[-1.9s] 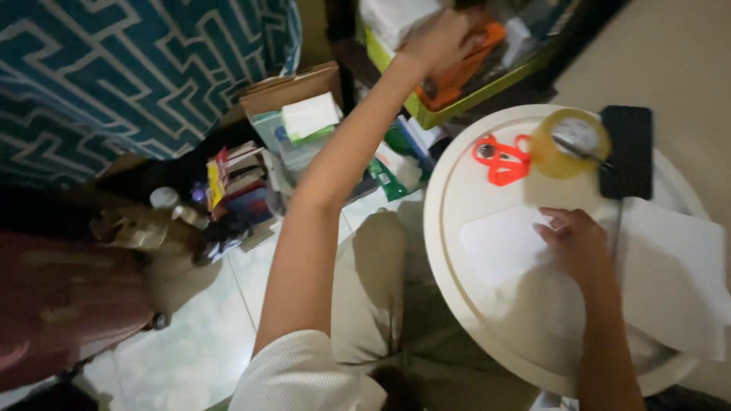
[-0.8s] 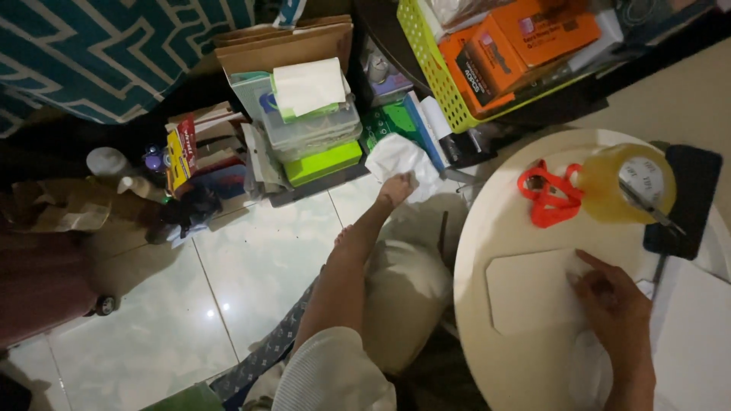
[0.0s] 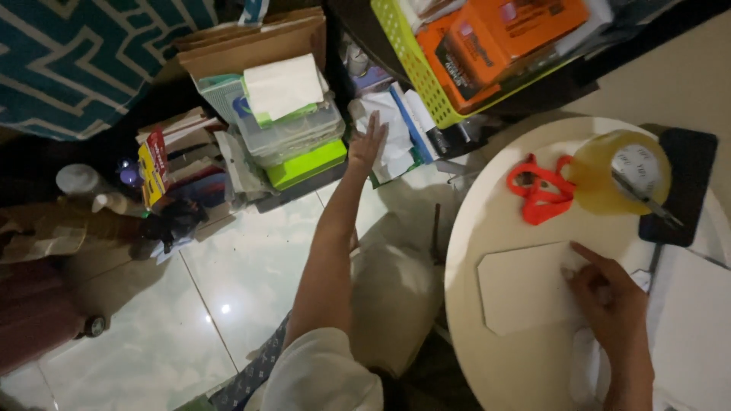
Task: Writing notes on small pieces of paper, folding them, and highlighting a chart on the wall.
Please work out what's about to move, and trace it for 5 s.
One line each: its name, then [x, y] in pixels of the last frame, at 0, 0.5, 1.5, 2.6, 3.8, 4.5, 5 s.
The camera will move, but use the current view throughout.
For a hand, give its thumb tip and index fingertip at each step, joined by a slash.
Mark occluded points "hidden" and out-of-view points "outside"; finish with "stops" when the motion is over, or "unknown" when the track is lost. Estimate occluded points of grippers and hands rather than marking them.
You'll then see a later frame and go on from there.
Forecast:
orange cardboard box: [514, 31] [514, 31] [518, 30] [512, 14] [500, 18] [498, 16] [499, 8]
crumpled white wrapper: [385, 134] [401, 154] stops
left hand: [373, 143]/[387, 123] [481, 94]/[477, 82] [526, 102]/[530, 78] [517, 45]/[527, 20] [508, 44]/[523, 22] [518, 40]/[540, 18] [516, 32]/[529, 23]
right hand: [572, 280]/[577, 251] [574, 299]/[579, 266] [568, 312]/[577, 287] [570, 308]/[578, 280] [577, 315]/[589, 288] stops

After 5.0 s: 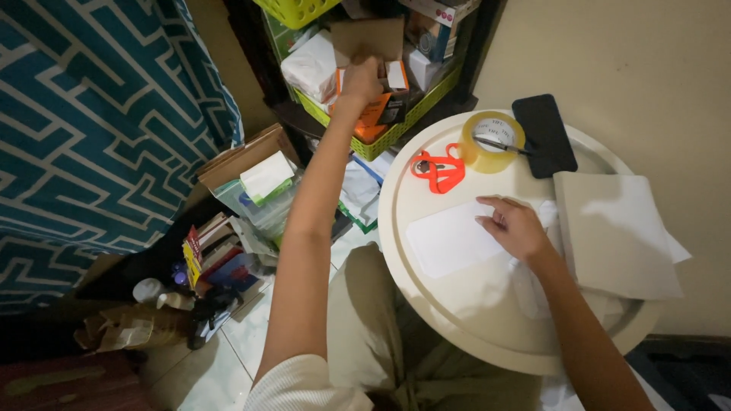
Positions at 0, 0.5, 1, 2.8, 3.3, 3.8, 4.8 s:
white paper slip: [451, 239] [451, 239] [451, 239] [451, 239] [451, 239] [451, 239] [453, 221]
orange cardboard box: [373, 80] [376, 80] [364, 86] [372, 95] hidden hidden hidden
left hand: [373, 84]/[378, 77] [377, 84]/[387, 63] [377, 80]/[377, 69] [384, 66]/[378, 70] unknown
right hand: [483, 222]/[481, 201] [482, 221]/[481, 201] [481, 219]/[477, 198] [466, 236]/[472, 196] [467, 235]/[472, 202] [457, 232]/[457, 194] [477, 235]/[472, 231]

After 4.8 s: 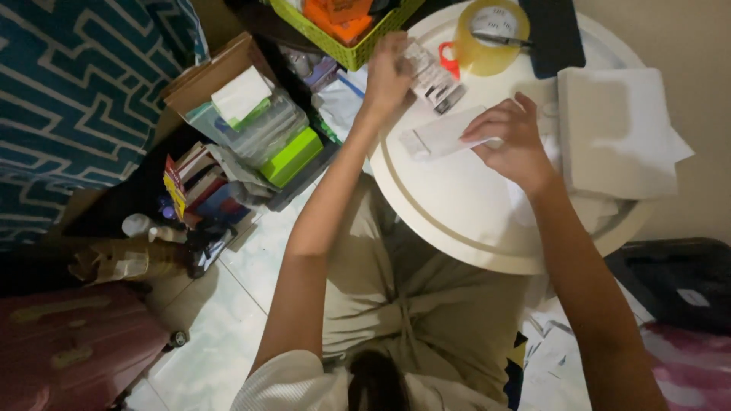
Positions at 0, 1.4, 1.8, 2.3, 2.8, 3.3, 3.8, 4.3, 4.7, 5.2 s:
left hand: [406, 66]/[407, 40] [423, 156]/[433, 127] [420, 155]/[432, 126] [415, 158]/[432, 125] [413, 164]/[426, 135] [414, 184]/[423, 157] [411, 185]/[420, 161] [408, 185]/[423, 161] [409, 184]/[424, 158] [423, 203]/[433, 166]
right hand: [474, 148]/[469, 144] [444, 163]/[446, 155] [442, 162]/[443, 157] [439, 160]/[443, 155] [435, 157]/[442, 153] [437, 157]/[443, 155] [443, 154]/[435, 142] [435, 189]/[448, 144] [467, 177]/[486, 136] [453, 184]/[448, 155]

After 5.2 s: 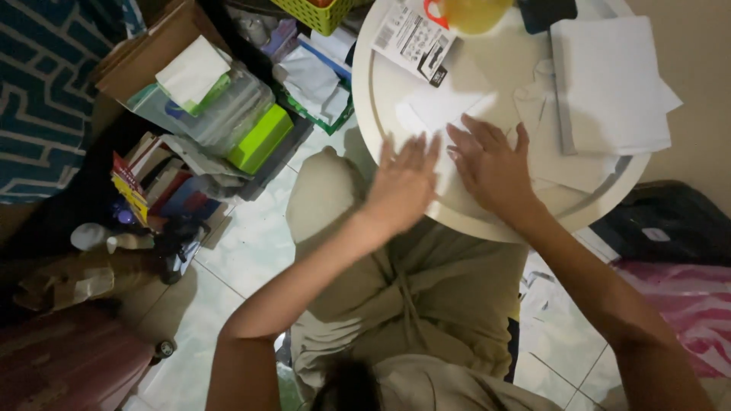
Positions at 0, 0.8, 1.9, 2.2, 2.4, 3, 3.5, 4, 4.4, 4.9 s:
white paper slip: [445, 112] [453, 127] [459, 111] [465, 108] [456, 115] [447, 122] [455, 115] [458, 113] [461, 113] [455, 117]
left hand: [431, 180]/[437, 139] [448, 156]/[455, 127] [490, 148]/[484, 146] [491, 143]/[483, 146] [490, 143]/[484, 147] [484, 139]/[496, 120] [500, 180]/[490, 138] [465, 169]/[429, 125] [436, 147]/[432, 120] [430, 136]/[423, 135]
right hand: [458, 156]/[450, 125] [479, 173]/[472, 135] [500, 159]/[494, 151] [519, 162]/[511, 147] [519, 171]/[505, 155] [514, 168]/[501, 143] [505, 160]/[500, 144] [509, 160]/[505, 137] [494, 147]/[493, 130] [489, 141]/[492, 135]

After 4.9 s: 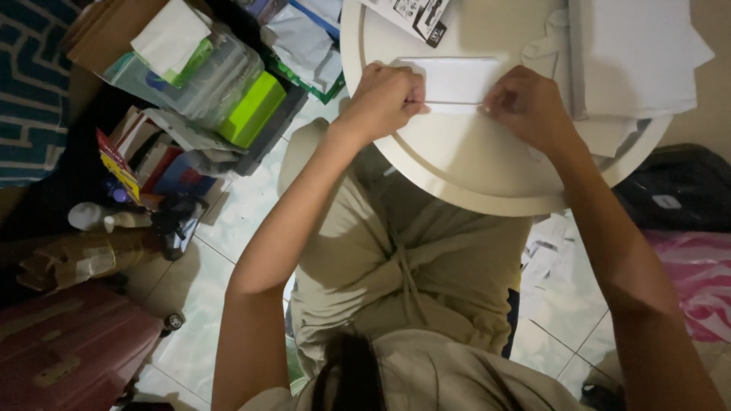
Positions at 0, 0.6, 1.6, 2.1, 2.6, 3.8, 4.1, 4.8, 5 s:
left hand: [420, 107]/[412, 107] [418, 109]/[408, 102] [458, 148]/[410, 103] [407, 113]/[404, 96] [413, 97]/[408, 101] [416, 114]/[404, 86] [416, 114]/[398, 82] [403, 112]/[398, 74] [398, 119]/[393, 87]
right hand: [486, 110]/[489, 103] [479, 145]/[486, 102] [492, 136]/[494, 96] [475, 122]/[482, 97] [466, 103]/[469, 106] [481, 158]/[500, 107] [481, 155]/[499, 107] [481, 146]/[483, 104] [489, 137]/[482, 107]

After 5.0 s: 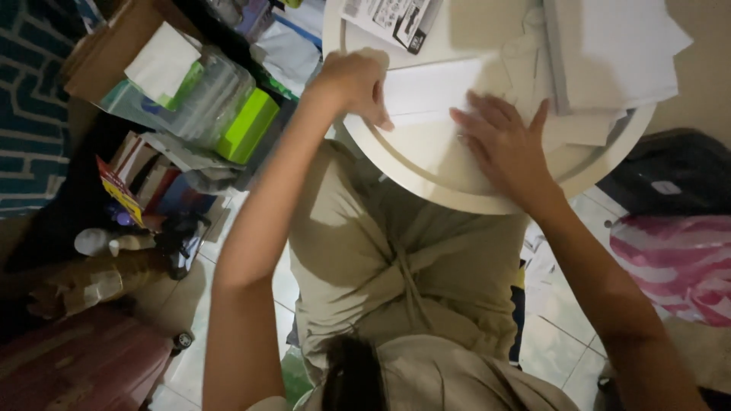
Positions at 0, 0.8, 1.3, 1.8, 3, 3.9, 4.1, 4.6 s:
white paper slip: [429, 92] [436, 103] [424, 104] [427, 115] [428, 111] [436, 104] stops
left hand: [379, 126]/[371, 96] [419, 82]/[425, 76] [397, 76]/[411, 75] [398, 89]/[407, 89] [419, 102]/[371, 73] [423, 102]/[428, 102] [424, 103]/[424, 110] [415, 119]/[408, 135]
right hand: [467, 139]/[458, 110] [482, 85]/[482, 73] [464, 94]/[459, 76] [476, 104]/[460, 93] [489, 131]/[466, 95] [473, 123]/[463, 109] [469, 126]/[468, 125] [472, 130]/[477, 128]

